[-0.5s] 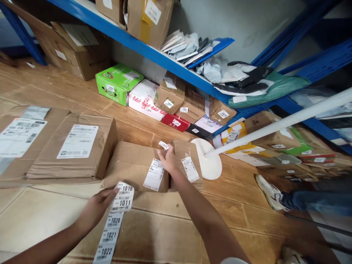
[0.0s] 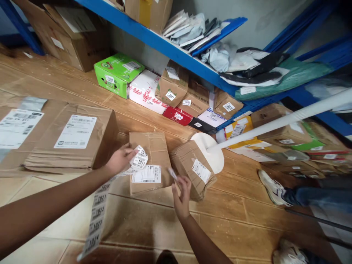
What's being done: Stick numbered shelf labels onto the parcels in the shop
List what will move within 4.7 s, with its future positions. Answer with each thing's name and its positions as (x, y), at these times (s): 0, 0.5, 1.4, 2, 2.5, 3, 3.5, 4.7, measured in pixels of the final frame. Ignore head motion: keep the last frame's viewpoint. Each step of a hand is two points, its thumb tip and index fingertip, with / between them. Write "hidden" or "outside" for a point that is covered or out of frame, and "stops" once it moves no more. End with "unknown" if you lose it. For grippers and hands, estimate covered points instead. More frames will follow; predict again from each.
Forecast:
strip of numbered labels: (102, 194) (105, 210) (63, 225) (42, 240) outside (39, 192) outside outside
thick cardboard box with white shipping label: (74, 139) (74, 139) (74, 139) (74, 139) (81, 140) (92, 141) (72, 139) (78, 159)
number sticker 1009: (173, 174) (160, 194) hidden hidden hidden hidden hidden hidden
number sticker 1010: (141, 153) (136, 198) (67, 190) (85, 185) hidden hidden hidden hidden
left hand: (139, 151)/(135, 160) (133, 190)/(136, 189) (57, 189)/(62, 202) (56, 209)/(29, 227) (51, 171)/(59, 171) (56, 157)/(63, 163) (16, 148)/(34, 141) outside/(7, 204)
right hand: (175, 188)/(177, 180) (156, 188)/(158, 189) (65, 187)/(76, 185) (88, 185)/(91, 186) (87, 175)/(94, 180) (115, 162)/(106, 167) (102, 156)/(100, 162) (19, 186)/(31, 186)

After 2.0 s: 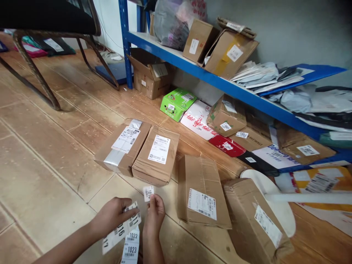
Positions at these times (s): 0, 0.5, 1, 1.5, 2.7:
strip of numbered labels: (130, 233) (97, 189) (136, 190) (117, 188) (112, 218)
thick cardboard box with white shipping label: (157, 155) (159, 155) (158, 155) (151, 151) (165, 172)
left hand: (138, 209)/(122, 216) (145, 176)/(144, 176) (150, 166)/(146, 170) (133, 153)/(134, 148) (121, 178)/(122, 193)
right hand: (153, 194)/(151, 195) (153, 184)/(154, 190) (167, 177)/(158, 180) (164, 170)/(158, 174) (133, 182)/(132, 183)

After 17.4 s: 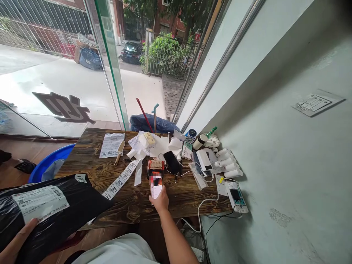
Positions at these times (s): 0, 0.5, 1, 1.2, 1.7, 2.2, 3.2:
black plastic mailer parcel: hidden hidden (106, 177) (112, 173) (114, 162) (115, 159) (115, 160)
smartphone with charging cable: (156, 185) (155, 190) (150, 197) (139, 203) (122, 196) (123, 192) (124, 196)
right hand: (151, 197)/(161, 185) (159, 187)/(154, 183) (157, 190)/(149, 186) (146, 191)/(137, 188) (134, 177)/(114, 181) (137, 173)/(117, 179) (137, 180)/(125, 182)

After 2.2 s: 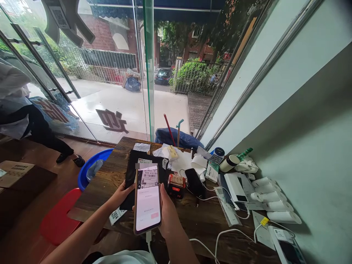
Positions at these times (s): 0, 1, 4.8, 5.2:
strip of numbered labels: (117, 216) (117, 216) (128, 194) (131, 184)
smartphone with charging cable: (147, 198) (147, 203) (175, 226) hidden
left hand: (135, 183)/(136, 180) (137, 176)/(134, 188) unknown
right hand: (162, 183)/(143, 184) (160, 189)/(148, 189) (139, 185)/(140, 187) unknown

